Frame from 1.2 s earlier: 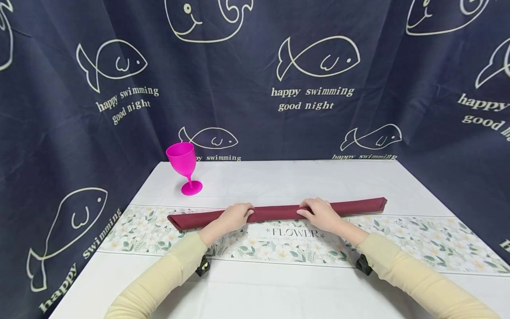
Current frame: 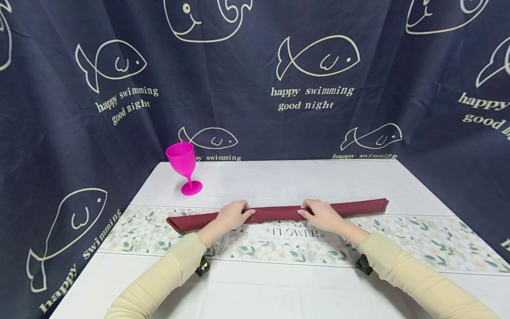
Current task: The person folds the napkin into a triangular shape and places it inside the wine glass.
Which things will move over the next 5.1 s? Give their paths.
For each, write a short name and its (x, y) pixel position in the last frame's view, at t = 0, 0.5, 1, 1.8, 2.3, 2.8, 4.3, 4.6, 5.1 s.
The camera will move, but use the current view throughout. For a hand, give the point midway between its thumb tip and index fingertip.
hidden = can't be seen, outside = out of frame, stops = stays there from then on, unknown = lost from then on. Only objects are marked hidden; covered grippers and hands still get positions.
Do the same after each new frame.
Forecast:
right hand: (306, 214) (306, 214) (305, 212) (303, 215) (303, 213) (302, 214) (302, 215) (299, 214) (287, 216)

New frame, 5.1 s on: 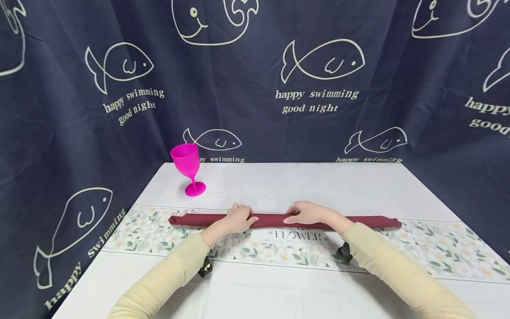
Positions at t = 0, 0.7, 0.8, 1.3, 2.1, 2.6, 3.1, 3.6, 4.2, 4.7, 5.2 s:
burgundy cloth napkin: (279, 221) (279, 223) (279, 223) (278, 209) (282, 168) (290, 148) (296, 146) (296, 158) (291, 164) stops
left hand: (260, 218) (260, 222) (260, 222) (261, 204) (262, 179) (260, 172) (264, 168) (278, 168) (286, 167) stops
right hand: (290, 219) (292, 225) (292, 226) (293, 215) (293, 172) (300, 147) (302, 133) (300, 128) (297, 124) (294, 123) (295, 119)

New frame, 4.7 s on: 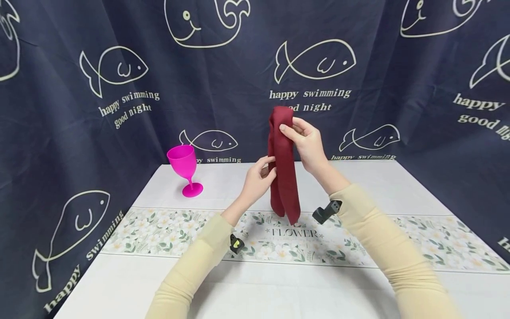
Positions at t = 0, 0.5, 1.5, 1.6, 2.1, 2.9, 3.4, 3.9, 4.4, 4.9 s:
left hand: (281, 164) (282, 165) (287, 170) (287, 170) (291, 172) (293, 174) (292, 172) (289, 173) (285, 167) (284, 166)
right hand: (286, 122) (288, 119) (289, 123) (291, 122) (290, 125) (296, 122) (297, 118) (296, 117) (295, 120) (294, 123)

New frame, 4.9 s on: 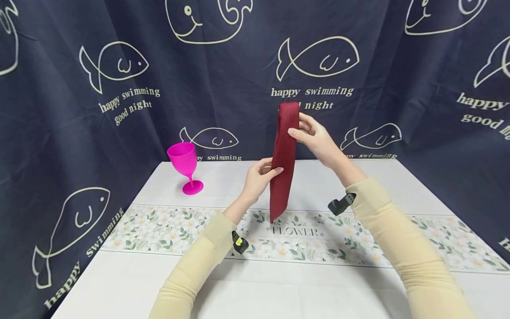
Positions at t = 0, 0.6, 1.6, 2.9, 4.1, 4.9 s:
burgundy cloth napkin: (284, 160) (281, 160) (283, 160) (297, 159) (307, 158) (313, 158)
left hand: (286, 165) (283, 164) (281, 166) (202, 167) (178, 163) (183, 162)
right hand: (297, 122) (284, 151) (285, 152) (299, 152) (309, 151) (316, 151)

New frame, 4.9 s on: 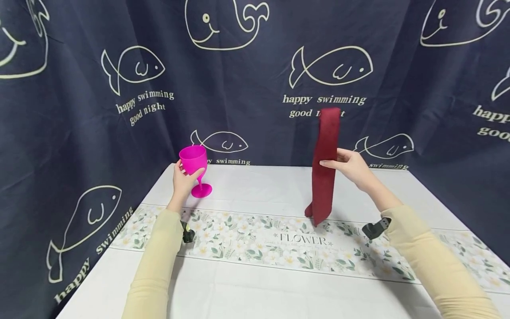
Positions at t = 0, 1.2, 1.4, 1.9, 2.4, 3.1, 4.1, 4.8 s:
burgundy cloth napkin: (324, 165) (330, 163) (329, 163) (330, 162) (333, 162) (338, 162) (345, 160) (342, 158)
pink plastic wine glass: (196, 167) (221, 170) (228, 170) (242, 172) (258, 178) (277, 181) (287, 184) (290, 183)
left hand: (194, 164) (224, 167) (230, 167) (244, 169) (260, 175) (279, 178) (288, 182) (292, 182)
right hand: (328, 158) (334, 156) (333, 157) (335, 156) (338, 156) (343, 156) (348, 152) (343, 150)

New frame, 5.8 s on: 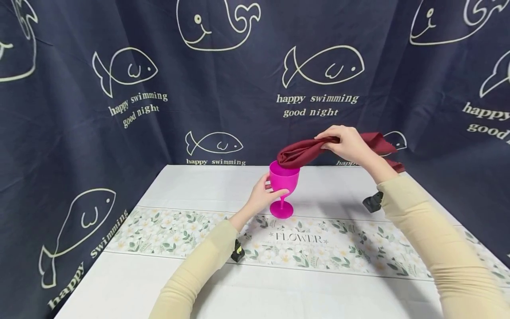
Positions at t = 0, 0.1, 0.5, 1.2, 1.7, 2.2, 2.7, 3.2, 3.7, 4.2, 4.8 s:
burgundy cloth napkin: (333, 144) (331, 141) (326, 141) (321, 142) (315, 147) (310, 151) (306, 155) (308, 152) (307, 157) stops
left hand: (286, 181) (286, 181) (287, 180) (287, 180) (286, 181) (287, 180) (286, 180) (287, 181) (286, 180) (287, 180) (284, 161)
right hand: (324, 142) (323, 141) (316, 140) (309, 142) (309, 144) (310, 148) (309, 154) (315, 152) (311, 157) (312, 163) (324, 167)

